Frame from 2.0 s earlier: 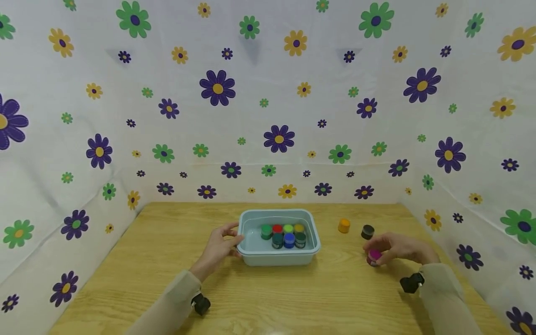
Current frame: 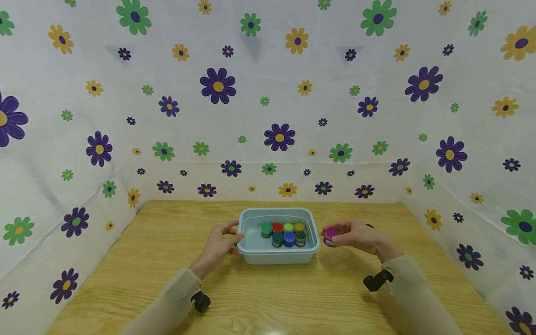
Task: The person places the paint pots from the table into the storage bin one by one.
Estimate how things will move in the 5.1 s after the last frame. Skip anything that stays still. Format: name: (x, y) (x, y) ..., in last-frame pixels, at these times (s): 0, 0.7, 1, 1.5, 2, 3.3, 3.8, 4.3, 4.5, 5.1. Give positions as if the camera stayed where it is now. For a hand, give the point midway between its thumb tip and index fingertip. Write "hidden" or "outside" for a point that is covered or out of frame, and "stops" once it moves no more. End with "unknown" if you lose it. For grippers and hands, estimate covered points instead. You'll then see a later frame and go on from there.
magenta paint pot: (331, 236) (310, 223) (299, 223) (285, 222) (273, 223) (266, 239) stops
right hand: (327, 233) (308, 220) (297, 220) (282, 220) (270, 221) (264, 234) (266, 234) (279, 223) (285, 218) (316, 210)

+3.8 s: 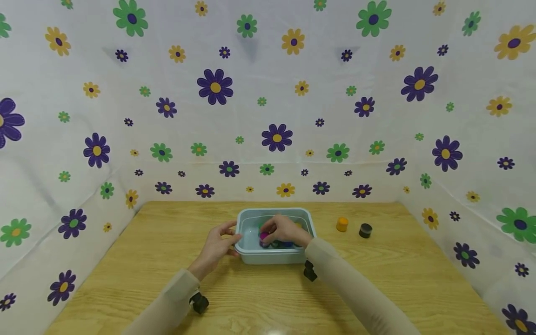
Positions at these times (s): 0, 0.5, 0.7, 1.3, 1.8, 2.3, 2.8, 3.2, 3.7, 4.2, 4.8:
orange paint pot: (342, 224) (342, 224) (342, 224) (342, 224) (342, 224) (342, 224) (339, 226) (338, 226) (334, 225) (327, 218) (320, 210)
right hand: (264, 234) (277, 223) (282, 218) (313, 210) (331, 211) (337, 217) (336, 222) (334, 223) (330, 220) (322, 213) (315, 204)

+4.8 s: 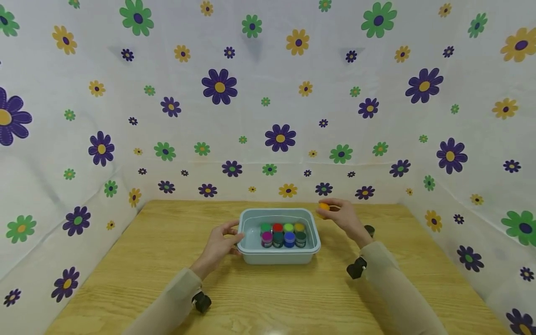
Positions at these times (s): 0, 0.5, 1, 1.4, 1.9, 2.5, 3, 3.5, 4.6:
orange paint pot: (323, 210) (311, 210) (294, 216) (283, 221) (268, 223) (253, 225) (253, 227) (256, 228) (256, 230)
right hand: (318, 205) (306, 207) (289, 212) (279, 217) (265, 219) (250, 222) (251, 225) (254, 227) (258, 226)

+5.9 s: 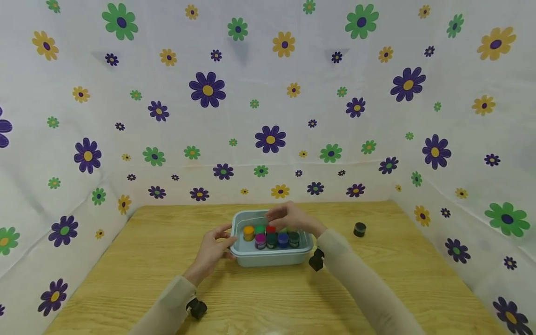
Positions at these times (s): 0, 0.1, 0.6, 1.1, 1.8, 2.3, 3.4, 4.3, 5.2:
black paint pot: (359, 229) (359, 229) (359, 229) (359, 229) (359, 229) (359, 229) (341, 230) (316, 216) (285, 222)
right hand: (270, 218) (272, 216) (297, 213) (317, 219) (348, 217) (351, 221) (338, 224) (312, 213) (282, 217)

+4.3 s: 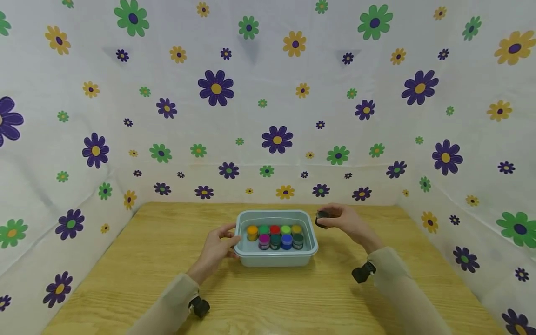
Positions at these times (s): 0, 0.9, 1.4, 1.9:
black paint pot: (322, 219) (290, 223) (272, 228) (258, 236)
right hand: (318, 215) (287, 218) (267, 224) (255, 232)

